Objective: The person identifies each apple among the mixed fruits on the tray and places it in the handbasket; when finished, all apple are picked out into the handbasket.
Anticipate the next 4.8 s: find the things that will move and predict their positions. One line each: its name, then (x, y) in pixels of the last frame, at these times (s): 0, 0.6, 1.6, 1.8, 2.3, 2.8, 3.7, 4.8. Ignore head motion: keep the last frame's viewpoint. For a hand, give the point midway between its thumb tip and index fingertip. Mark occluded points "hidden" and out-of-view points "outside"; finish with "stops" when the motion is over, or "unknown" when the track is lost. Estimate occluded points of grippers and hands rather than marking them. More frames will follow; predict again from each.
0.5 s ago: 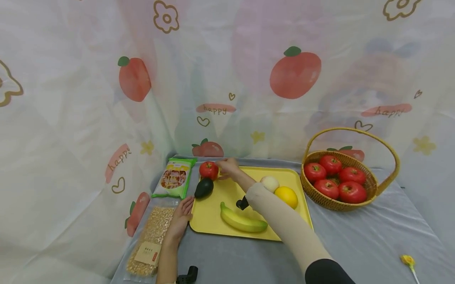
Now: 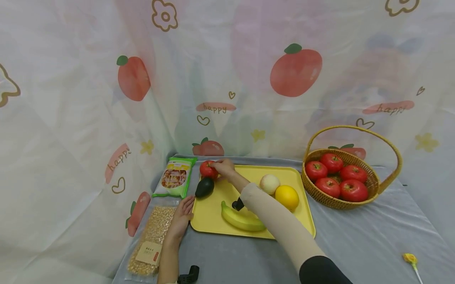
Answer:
red apple: (208, 170) (212, 170) (214, 161) (216, 160) (224, 159) (235, 159) (258, 160) (279, 162)
right hand: (220, 164) (224, 165) (226, 155) (229, 153) (237, 152) (247, 152) (271, 154) (293, 155)

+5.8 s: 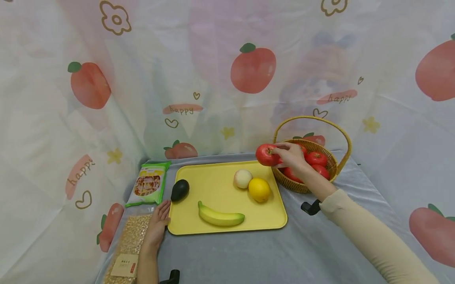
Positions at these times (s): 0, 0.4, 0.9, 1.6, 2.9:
red apple: (268, 155) (276, 155) (287, 155) (300, 155) (305, 157)
right hand: (280, 147) (288, 147) (300, 148) (312, 150) (320, 150)

